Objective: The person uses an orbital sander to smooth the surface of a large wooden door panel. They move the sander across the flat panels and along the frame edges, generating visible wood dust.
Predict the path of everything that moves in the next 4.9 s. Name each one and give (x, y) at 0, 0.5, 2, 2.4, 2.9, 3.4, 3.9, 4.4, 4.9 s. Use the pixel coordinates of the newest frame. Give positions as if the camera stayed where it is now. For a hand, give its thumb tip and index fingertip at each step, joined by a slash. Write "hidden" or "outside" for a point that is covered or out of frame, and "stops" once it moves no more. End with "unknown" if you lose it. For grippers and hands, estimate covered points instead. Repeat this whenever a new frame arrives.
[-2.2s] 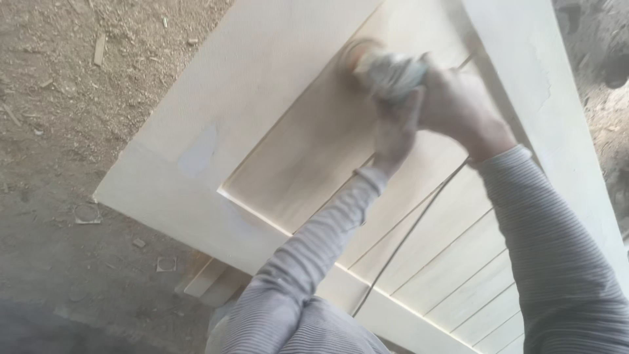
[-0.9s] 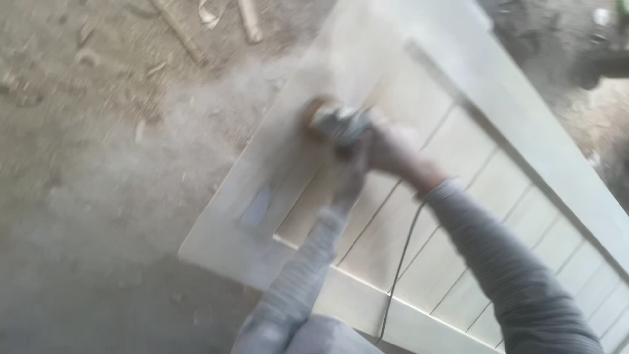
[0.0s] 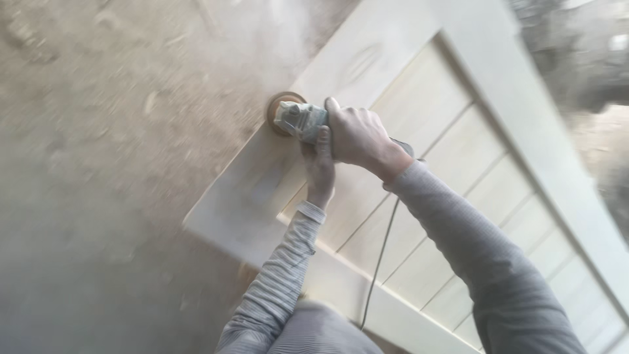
corded handheld disc sander: (309, 122) (388, 11) (411, 14) (373, 80) (285, 219) (380, 77) (420, 74) (289, 217) (406, 83)
left hand: (318, 140)/(309, 129) (415, 2)/(403, 3) (431, 9)/(427, 20) (385, 108)/(378, 103) (297, 224)/(294, 204) (399, 88)/(384, 82) (433, 95)/(412, 92) (303, 225)/(300, 207) (423, 99)/(415, 97)
right hand: (318, 143)/(328, 123) (384, 39)/(395, 33) (406, 44)/(415, 26) (363, 112)/(361, 87) (302, 222)/(304, 207) (384, 98)/(392, 82) (403, 92)/(410, 69) (311, 223)/(316, 207) (412, 101)/(421, 94)

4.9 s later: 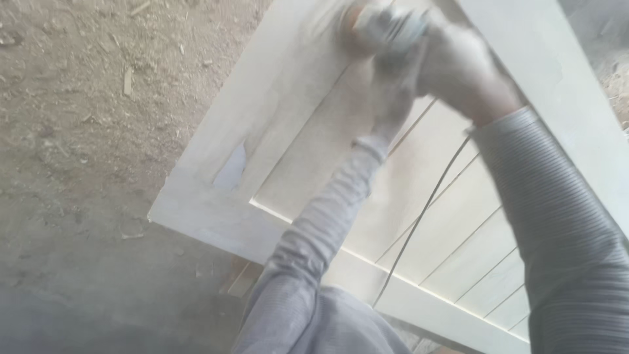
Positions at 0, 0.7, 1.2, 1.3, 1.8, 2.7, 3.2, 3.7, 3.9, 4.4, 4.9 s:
corded handheld disc sander: (398, 31) (265, 141) (260, 172) (252, 178) (327, 279) (246, 237) (258, 249) (29, 146) outside (65, 213) (213, 251)
left hand: (417, 54)/(411, 49) (281, 162)/(285, 145) (265, 197)/(271, 170) (253, 200)/(263, 176) (331, 290)/(330, 274) (247, 249)/(245, 227) (260, 267)/(261, 238) (89, 176)/(88, 148) outside (116, 235)/(118, 206) (213, 275)/(218, 248)
right hand: (406, 55)/(417, 45) (271, 174)/(286, 153) (267, 196)/(284, 183) (260, 202)/(276, 192) (337, 302)/(346, 297) (237, 263)/(263, 260) (261, 268)/(276, 267) (76, 177)/(102, 165) outside/(32, 120) (72, 235)/(107, 210) (207, 272)/(227, 272)

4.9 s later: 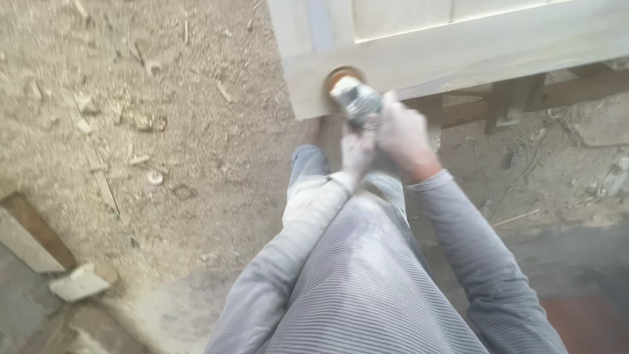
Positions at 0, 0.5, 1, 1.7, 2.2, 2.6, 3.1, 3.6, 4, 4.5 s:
corded handheld disc sander: (360, 102) (326, 121) (324, 126) (505, 93) (337, 123) (499, 90) outside (490, 75) (463, 59) outside
left hand: (374, 118)/(363, 106) (340, 133)/(328, 117) (340, 140)/(331, 126) (522, 111)/(480, 100) (342, 137)/(340, 126) (508, 108)/(481, 97) outside/(627, 76) (496, 94)/(475, 93) (478, 72)/(465, 77) outside
right hand: (368, 118)/(384, 109) (336, 132)/(349, 117) (338, 139)/(349, 130) (506, 111)/(523, 102) (356, 130)/(364, 125) (511, 101)/(528, 94) outside (507, 95)/(515, 88) (489, 69)/(502, 57) outside

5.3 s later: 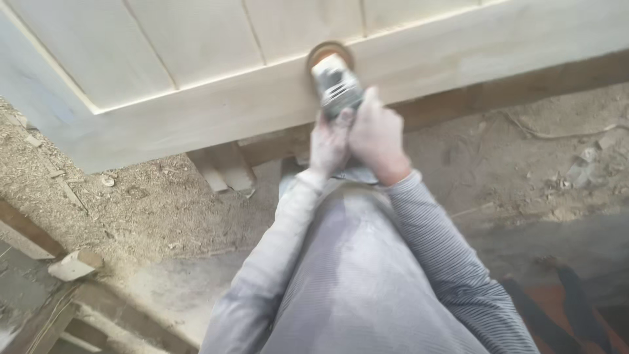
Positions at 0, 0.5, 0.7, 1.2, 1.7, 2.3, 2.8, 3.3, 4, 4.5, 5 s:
corded handheld disc sander: (339, 90) (324, 111) (437, 84) (368, 70) (193, 145) (512, 39) outside (453, 40) (560, 47) outside (321, 110)
left hand: (346, 111)/(337, 101) (337, 131)/(325, 115) (454, 101)/(429, 88) (377, 96)/(368, 82) (209, 151)/(231, 139) (525, 57)/(499, 46) outside (460, 68)/(463, 53) (575, 69)/(532, 62) outside (337, 120)/(339, 108)
right hand: (347, 111)/(364, 104) (332, 132)/(349, 122) (445, 98)/(464, 88) (358, 97)/(379, 81) (203, 156)/(216, 140) (519, 60)/(545, 47) outside (471, 61)/(484, 53) (566, 71)/(587, 63) outside (343, 120)/(357, 109)

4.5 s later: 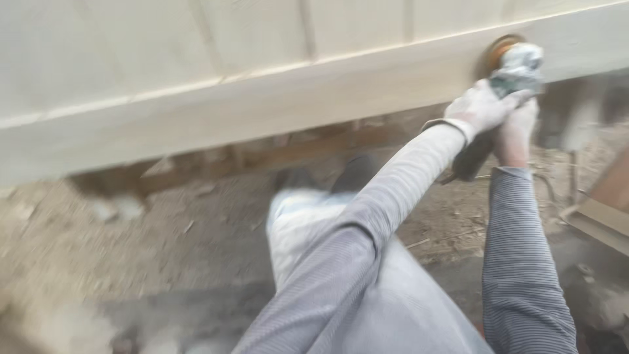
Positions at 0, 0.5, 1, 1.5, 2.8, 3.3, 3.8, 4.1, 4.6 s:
corded handheld disc sander: (514, 79) (178, 137) (371, 122) (510, 105) outside outside (494, 53) (580, 49) outside
left hand: (521, 92)/(479, 90) (196, 147)/(209, 137) (382, 138)/(366, 130) (532, 116)/(489, 111) outside/(599, 47) outside (495, 74)/(493, 89) (597, 62)/(561, 55) outside
right hand: (507, 84)/(499, 84) (194, 147)/(212, 138) (374, 135)/(390, 129) (516, 119)/(528, 113) outside outside (527, 67)/(539, 56) (589, 64)/(608, 54) outside

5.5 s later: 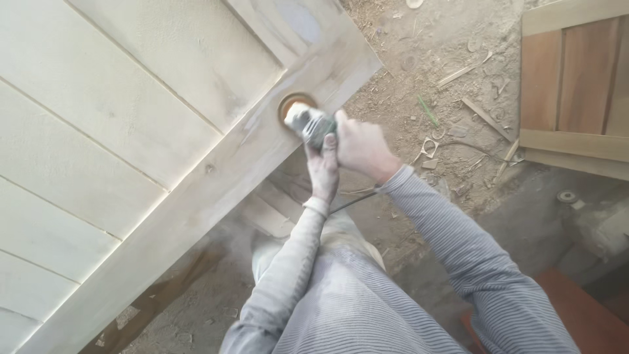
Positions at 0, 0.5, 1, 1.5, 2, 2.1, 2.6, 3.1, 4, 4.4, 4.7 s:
corded handheld disc sander: (313, 125) (361, 75) (135, 259) (177, 251) (272, 148) (274, 148) (97, 305) (172, 269) (238, 197) (163, 296) (226, 222)
left hand: (332, 137)/(321, 122) (376, 84)/(348, 91) (163, 253)/(186, 252) (190, 258)/(194, 240) (272, 164)/(279, 151) (284, 157)/(279, 149) (116, 299)/(147, 287) (185, 276)/(185, 258) (239, 214)/(242, 197) (199, 282)/(207, 279) (239, 230)/(235, 216)
right hand: (333, 136)/(343, 128) (363, 87)/(376, 79) (140, 281)/(149, 259) (185, 262)/(191, 251) (283, 162)/(288, 153) (265, 163)/(271, 152) (93, 334)/(104, 308) (178, 279)/(184, 267) (232, 211)/(245, 196) (168, 338)/(174, 306) (237, 233)/(244, 221)

